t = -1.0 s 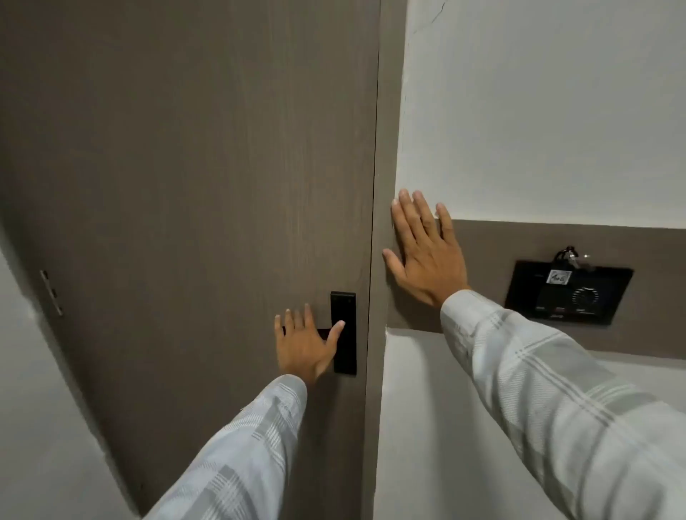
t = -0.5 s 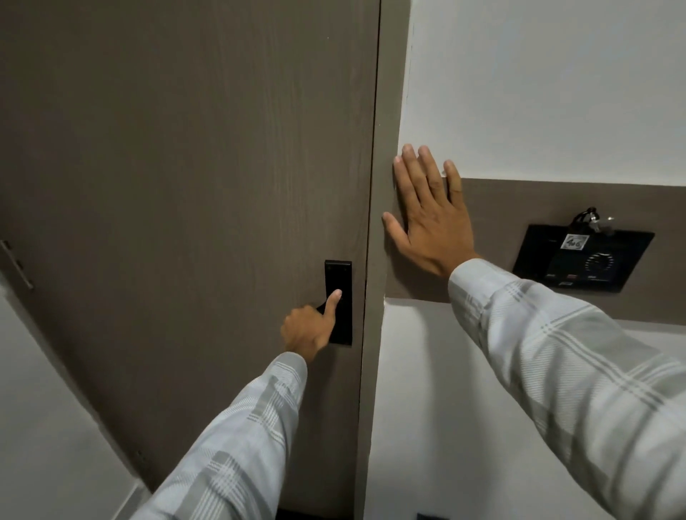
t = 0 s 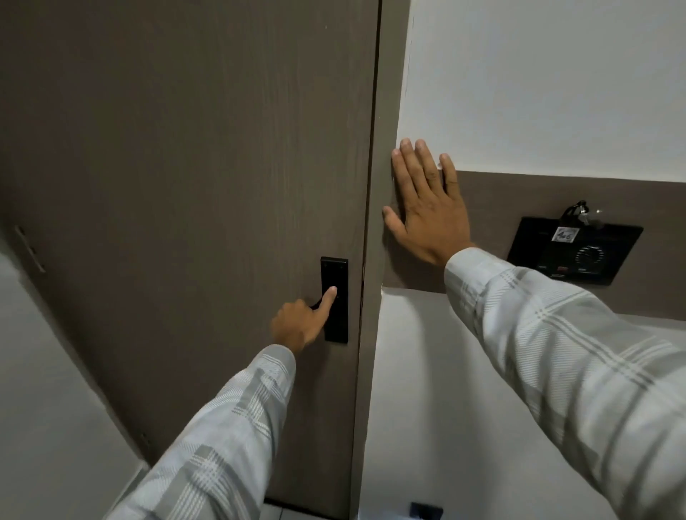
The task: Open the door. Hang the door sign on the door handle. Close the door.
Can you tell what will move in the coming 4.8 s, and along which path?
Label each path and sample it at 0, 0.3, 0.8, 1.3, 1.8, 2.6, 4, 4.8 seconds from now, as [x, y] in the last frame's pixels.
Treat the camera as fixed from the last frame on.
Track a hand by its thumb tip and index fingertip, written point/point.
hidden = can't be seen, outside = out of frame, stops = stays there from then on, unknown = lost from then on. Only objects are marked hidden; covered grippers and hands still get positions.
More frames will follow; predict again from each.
brown wooden door with black handle: [209, 220] [206, 221] [207, 229] [190, 259] [178, 266] [176, 302] stops
white do-not-disturb door sign: hidden hidden [520, 382] [520, 382] [526, 405] [662, 472] outside hidden
left hand: [335, 290]/[314, 327] [337, 303]/[307, 327] [331, 315]/[304, 342] [301, 344]/[256, 303] [321, 351]/[281, 299] [453, 439]/[464, 452] outside [555, 449]/[534, 405]
right hand: [389, 205]/[402, 150] [390, 210]/[401, 156] [385, 308]/[371, 281] [339, 387]/[332, 349] [328, 362]/[321, 368] [494, 461]/[505, 476] outside [583, 419]/[569, 394]

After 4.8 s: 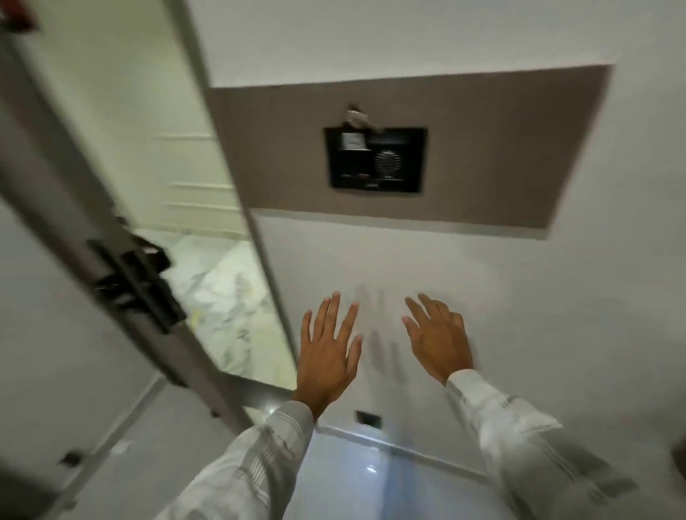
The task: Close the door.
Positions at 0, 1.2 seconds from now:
brown wooden door with black handle: [86, 225] [104, 159]
left hand: [360, 337]/[355, 304] [188, 274]/[173, 220]
right hand: [408, 319]/[409, 301] [175, 180]/[163, 141]

